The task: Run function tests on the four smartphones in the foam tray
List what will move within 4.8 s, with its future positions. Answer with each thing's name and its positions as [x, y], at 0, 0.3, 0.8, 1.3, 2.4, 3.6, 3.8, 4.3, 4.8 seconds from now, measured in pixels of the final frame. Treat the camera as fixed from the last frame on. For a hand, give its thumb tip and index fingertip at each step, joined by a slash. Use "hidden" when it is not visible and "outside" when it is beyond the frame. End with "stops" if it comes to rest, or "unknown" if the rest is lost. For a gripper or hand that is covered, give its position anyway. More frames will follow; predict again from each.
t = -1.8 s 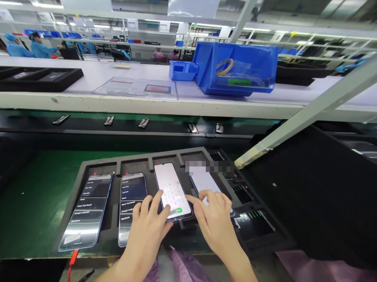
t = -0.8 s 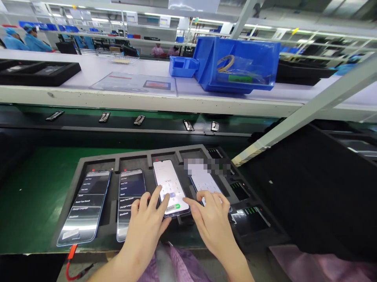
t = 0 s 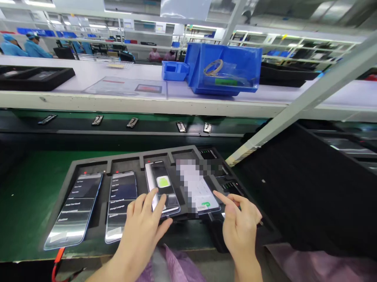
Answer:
left hand: [166, 213]/[166, 197] [198, 222]/[193, 199] [201, 218]/[196, 200] [201, 212]/[194, 192] [202, 221]/[199, 202] [192, 214]/[194, 199] [191, 213]/[194, 198] [191, 210]/[195, 197] [193, 211]/[197, 199]
right hand: [229, 207]/[214, 194] [228, 210]/[213, 199] [222, 206]/[212, 198] [214, 203]/[204, 194] [227, 203]/[213, 194] [221, 190]/[208, 183] [212, 183]/[202, 179] [222, 201]/[209, 192] [222, 207]/[210, 196]

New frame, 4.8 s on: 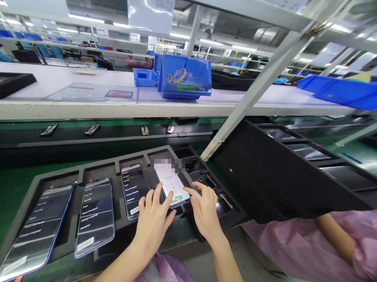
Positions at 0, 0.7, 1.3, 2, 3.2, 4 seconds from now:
left hand: [168, 206]/[171, 194] [120, 224]/[127, 204] [21, 221]/[26, 202] [20, 221]/[23, 200] [22, 220]/[24, 202] [20, 214]/[22, 202]
right hand: [192, 197]/[183, 189] [198, 203]/[186, 193] [129, 208]/[122, 202] [105, 205]/[102, 204] [106, 219]/[98, 221] [141, 196]/[136, 192]

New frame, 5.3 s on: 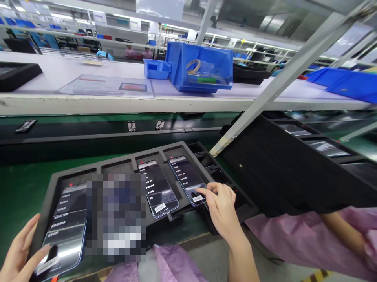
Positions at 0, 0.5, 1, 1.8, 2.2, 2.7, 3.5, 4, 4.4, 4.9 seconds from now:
right hand: [208, 194]/[195, 190] [197, 187]/[187, 183] [197, 188]/[186, 182] [204, 178]/[193, 173] [135, 206]/[125, 199] [123, 185]/[119, 187] [153, 173]/[149, 176] [153, 172]/[148, 173] [174, 160]/[167, 160] [187, 164]/[180, 165]

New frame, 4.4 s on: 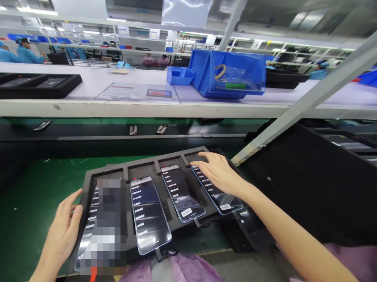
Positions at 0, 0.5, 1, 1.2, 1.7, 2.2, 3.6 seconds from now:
left hand: [78, 203]/[81, 191] [78, 206]/[83, 195] [81, 223]/[78, 201] [88, 209]/[94, 198] [87, 205]/[97, 195] [84, 213]/[99, 200] [81, 207]/[87, 192]
right hand: [200, 166]/[190, 165] [213, 172]/[203, 172] [232, 189]/[217, 186] [206, 183]/[194, 180] [176, 175]/[169, 176] [145, 188]/[141, 192] [171, 185]/[163, 188]

